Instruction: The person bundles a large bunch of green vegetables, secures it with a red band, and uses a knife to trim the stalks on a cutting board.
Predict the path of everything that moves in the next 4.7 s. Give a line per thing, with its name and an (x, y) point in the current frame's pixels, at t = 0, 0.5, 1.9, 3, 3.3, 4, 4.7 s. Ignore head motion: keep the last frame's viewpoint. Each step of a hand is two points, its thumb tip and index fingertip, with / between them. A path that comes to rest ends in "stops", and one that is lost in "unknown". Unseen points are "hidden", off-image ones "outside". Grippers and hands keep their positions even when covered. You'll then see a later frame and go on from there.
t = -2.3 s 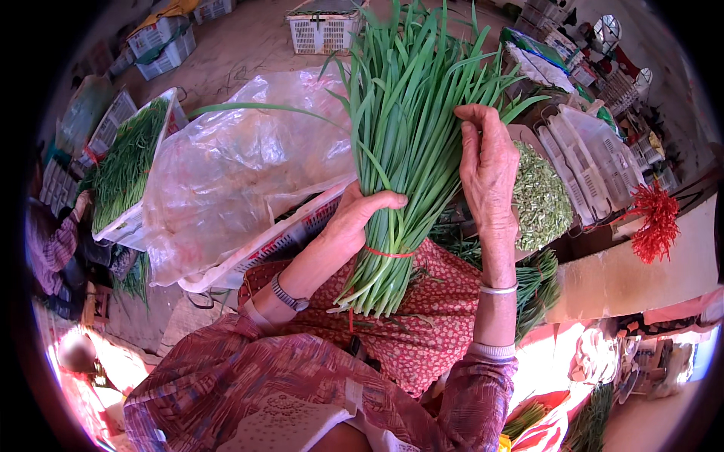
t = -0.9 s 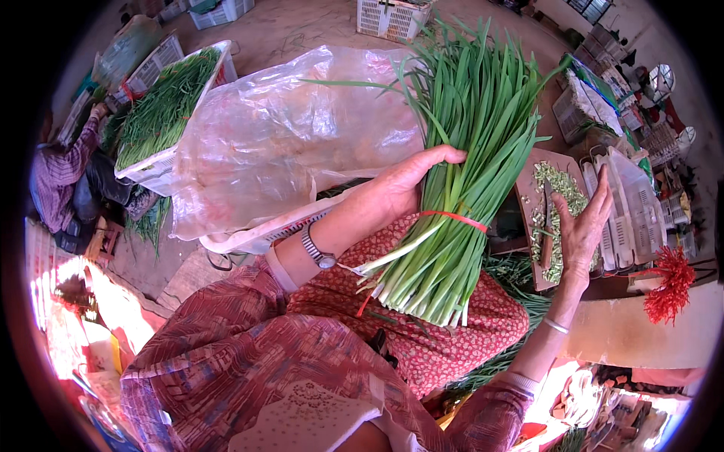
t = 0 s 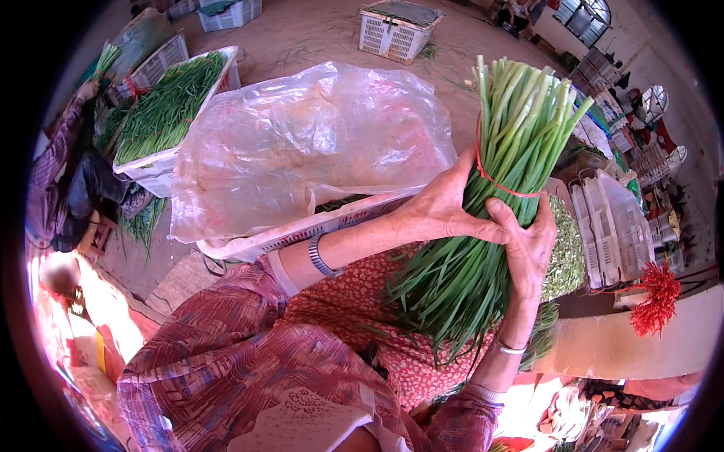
bundle of green chives tied with a red band: (492, 209) (465, 217) (462, 278) (464, 281) (464, 287) (471, 283) (454, 256)
translucent plastic sheet: (311, 147) (311, 147) (309, 146) (336, 182) (346, 207) (353, 193) (305, 175)
left hand: (502, 247)/(496, 142) (474, 252)/(463, 178) (365, 200)/(356, 169) (397, 235)/(399, 241) (348, 112)/(342, 105) (342, 71)/(339, 70) (280, 172)/(281, 139)
right hand: (490, 203)/(519, 189) (479, 228)/(498, 202) (497, 300)/(494, 281) (499, 298)/(496, 279) (499, 309)/(498, 293) (495, 299)/(493, 293) (501, 251)/(492, 241)

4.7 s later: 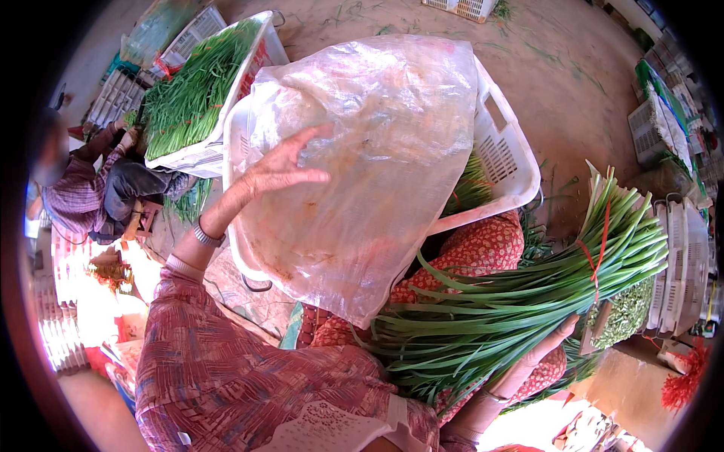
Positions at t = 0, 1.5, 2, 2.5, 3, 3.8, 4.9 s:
bundle of green chives tied with a red band: (526, 299) (207, 40) (358, 143) (384, 157) (379, 171) (365, 194) hidden
translucent plastic sheet: (356, 169) (368, 189) (410, 200) (430, 192) (420, 190) (426, 168) (428, 127)
left hand: (319, 178)/(320, 128) outside (403, 128)/(426, 86) (429, 157)/(455, 120) (426, 178)/(439, 139) (415, 196)/(423, 153) (391, 162)/(399, 138)
right hand: (578, 313)/(571, 287) (358, 314)/(343, 272) (453, 299)/(442, 284) (481, 282)/(472, 271) (484, 268)/(477, 251) (481, 264)/(477, 245) (582, 364)/(583, 372)

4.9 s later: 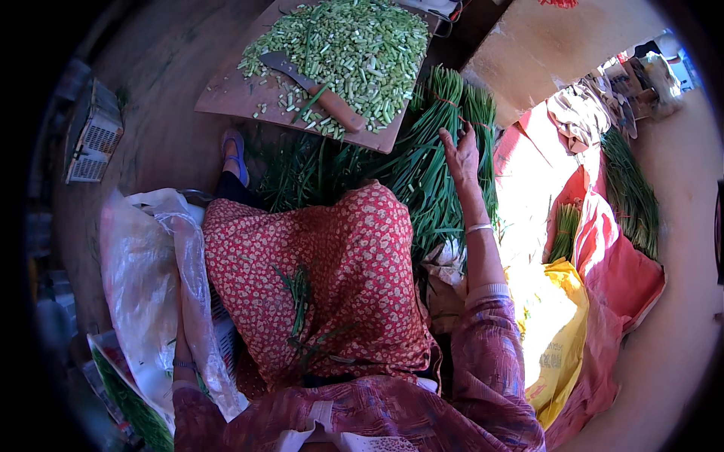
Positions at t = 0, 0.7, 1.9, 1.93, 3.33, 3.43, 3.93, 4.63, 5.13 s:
bundle of green chives tied with a red band: (430, 158) (444, 155) (197, 126) (198, 128) (198, 124) (199, 125) (201, 126) (186, 137) (149, 203)
knife with a wooden handle: (315, 90) (315, 90) hidden hidden (308, 76) (306, 76) (287, 61) (291, 79) (296, 95)
left hand: (191, 291)/(174, 277) (232, 144)/(207, 96) (225, 117)/(217, 68) (228, 119)/(221, 70) (281, 96)/(269, 62) (282, 96)/(270, 61) (285, 94)/(272, 61) (222, 148)/(245, 143) (147, 225)/(144, 194)
right hand: (438, 128)/(459, 122) (444, 138)/(470, 125) (318, 102)/(323, 78) (320, 100)/(324, 76) (329, 117)/(341, 107) (332, 113)/(343, 104) (312, 83)/(320, 75) (234, 123)/(201, 86) (166, 254)/(187, 144)

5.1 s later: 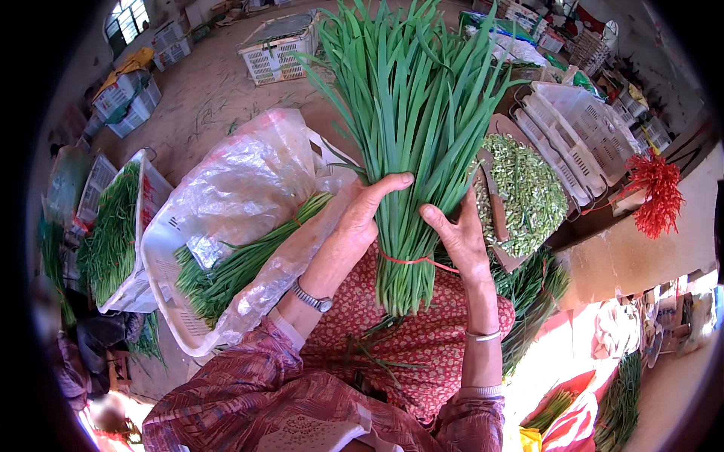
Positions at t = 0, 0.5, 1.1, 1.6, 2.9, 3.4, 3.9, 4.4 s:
bundle of green chives tied with a red band: (409, 169) (329, 227) (363, 242) (369, 247) (376, 200) (359, 233) (361, 239) (338, 219)
left hand: (407, 179)/(406, 159) (308, 242)/(312, 213) (351, 285)/(348, 257) (357, 287)/(354, 257) (353, 240)/(359, 213) (338, 268)/(343, 234) (338, 267)/(341, 235) (338, 197)/(339, 187)
right hand: (420, 209)/(458, 172) (367, 247)/(376, 218) (480, 242)/(485, 228) (464, 177)/(465, 167) (398, 250)/(402, 224) (469, 198)/(473, 184) (504, 166)/(497, 161) (453, 233)/(468, 211)

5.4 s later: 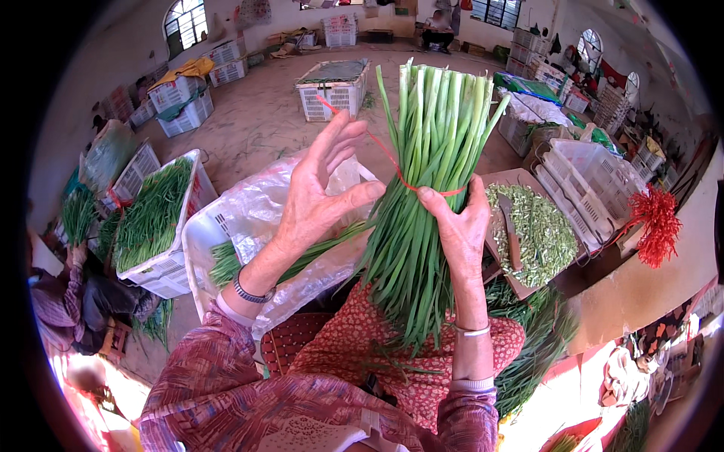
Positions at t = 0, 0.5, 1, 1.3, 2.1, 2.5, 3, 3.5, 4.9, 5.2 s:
bundle of green chives tied with a red band: (428, 203) (353, 177) (337, 235) (336, 240) (342, 249) (336, 253) (356, 244) (312, 209) (298, 252) (285, 241)
left hand: (384, 190)/(353, 119) (340, 165)/(364, 115) (300, 200)/(381, 200) (317, 205)/(383, 208) (303, 207)/(383, 218) (307, 218)/(387, 224) (386, 226)/(377, 173) (370, 185)/(363, 114) (315, 248)/(317, 227) (283, 254)/(277, 226)
right hand: (418, 190)/(450, 175) (370, 182)/(394, 150) (419, 155)/(434, 140) (458, 150)/(463, 150) (480, 179)/(492, 161) (436, 193)/(442, 189) (352, 264)/(388, 219) (327, 228)/(383, 174) (525, 323)/(529, 320) (536, 350)/(538, 349)

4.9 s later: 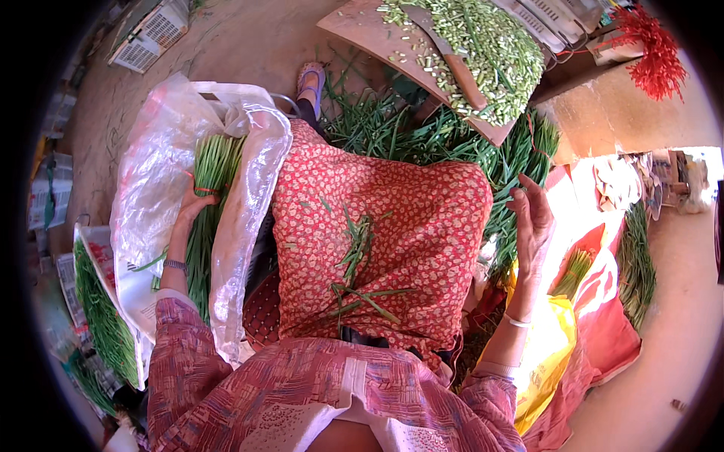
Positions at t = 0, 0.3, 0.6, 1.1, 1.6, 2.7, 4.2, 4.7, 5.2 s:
bundle of green chives tied with a red band: (206, 220) (191, 216) (175, 223) (195, 229) stops
bundle of green chives tied with a red band: (536, 164) (536, 164) (536, 164) (549, 182) (679, 230) (344, 40) (324, 42) (320, 41) (313, 43)
knife with a wooden handle: (447, 54) (447, 54) (447, 54) (447, 54) (447, 54) (481, 42) (473, 45) (466, 41) (474, 82)
left hand: (216, 201)/(204, 174) (198, 230)/(173, 209) (177, 276)/(159, 254) (211, 112)/(203, 84) (634, 187)/(615, 76) (378, 42)/(391, 7) (409, 49)/(407, 21) (421, 41)/(416, 1) (403, 44)/(400, 41)
right hand: (516, 191)/(517, 179) (527, 190)/(528, 184) (539, 186)/(550, 192) (530, 176)/(541, 182) (587, 190)/(636, 193) (482, 60)/(485, 61) (467, 74)/(476, 79) (463, 58)/(473, 61) (400, 41)/outside

